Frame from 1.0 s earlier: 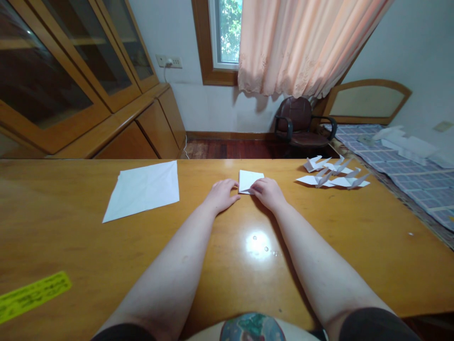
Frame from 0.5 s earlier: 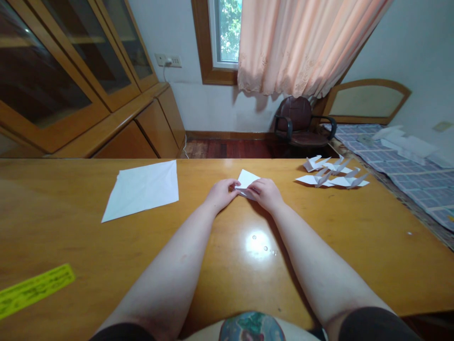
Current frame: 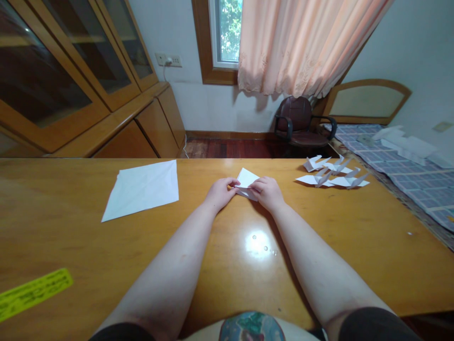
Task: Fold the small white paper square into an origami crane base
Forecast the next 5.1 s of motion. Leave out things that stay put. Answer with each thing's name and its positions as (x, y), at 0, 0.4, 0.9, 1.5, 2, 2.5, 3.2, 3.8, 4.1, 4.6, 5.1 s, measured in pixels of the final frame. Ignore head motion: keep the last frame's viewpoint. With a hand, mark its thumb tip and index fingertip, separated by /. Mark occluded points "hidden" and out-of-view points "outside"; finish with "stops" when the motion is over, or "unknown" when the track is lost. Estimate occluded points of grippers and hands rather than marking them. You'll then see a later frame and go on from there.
left hand: (237, 189)/(240, 185) (236, 189)/(238, 187) (237, 188)/(239, 186) (235, 188)/(239, 186) (234, 186)/(238, 184) (233, 186)/(237, 185) (230, 189)/(234, 189) stops

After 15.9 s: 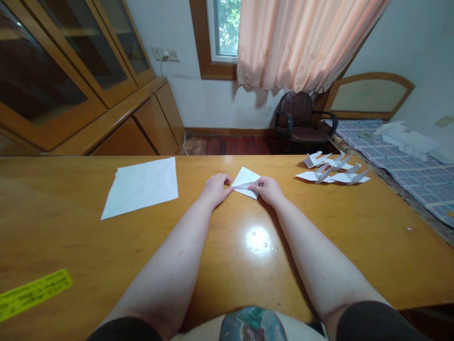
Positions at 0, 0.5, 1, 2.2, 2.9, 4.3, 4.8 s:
left hand: (233, 188)/(231, 185) (228, 187)/(235, 187) (235, 189)/(242, 192) (235, 192)/(243, 195) (236, 192)/(242, 194) (242, 191)/(242, 187) (241, 190)/(243, 192)
right hand: (249, 187)/(254, 191) (251, 185)/(254, 187) (247, 189)/(248, 192) (244, 192)/(246, 195) (243, 192)/(244, 194) (243, 187)/(245, 188) (244, 186)/(244, 187)

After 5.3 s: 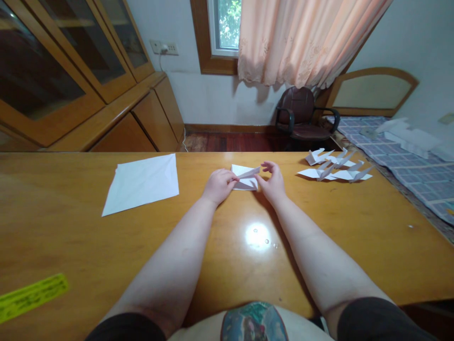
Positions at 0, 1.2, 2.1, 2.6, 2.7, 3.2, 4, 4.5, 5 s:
left hand: (236, 181)/(239, 182) (235, 178)/(235, 178) (236, 179)/(237, 179) (237, 180)/(237, 180) (237, 179)/(237, 179) (236, 179)/(236, 178) (237, 178)/(234, 176) (238, 178)/(238, 171) (236, 176)/(237, 170)
right hand: (256, 175)/(262, 163) (252, 179)/(251, 178) (252, 179)/(252, 176) (252, 179)/(252, 177) (252, 179)/(252, 178) (252, 179)/(252, 177) (252, 179)/(251, 178) (253, 177)/(253, 174) (252, 180)/(252, 179)

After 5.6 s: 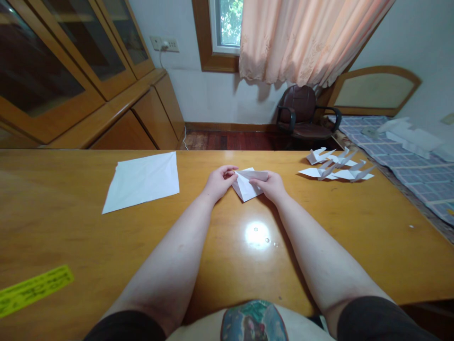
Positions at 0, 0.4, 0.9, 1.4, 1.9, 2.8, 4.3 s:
left hand: (237, 176)/(238, 169) (237, 177)/(238, 170) (238, 177)/(239, 172) (238, 177)/(238, 175) (237, 179)/(239, 179) (233, 183)/(236, 185) (232, 183)/(239, 186)
right hand: (250, 181)/(252, 179) (250, 180)/(253, 179) (250, 181)/(252, 178) (250, 181)/(252, 179) (251, 182)/(252, 180) (252, 188)/(249, 189) (255, 194)/(247, 192)

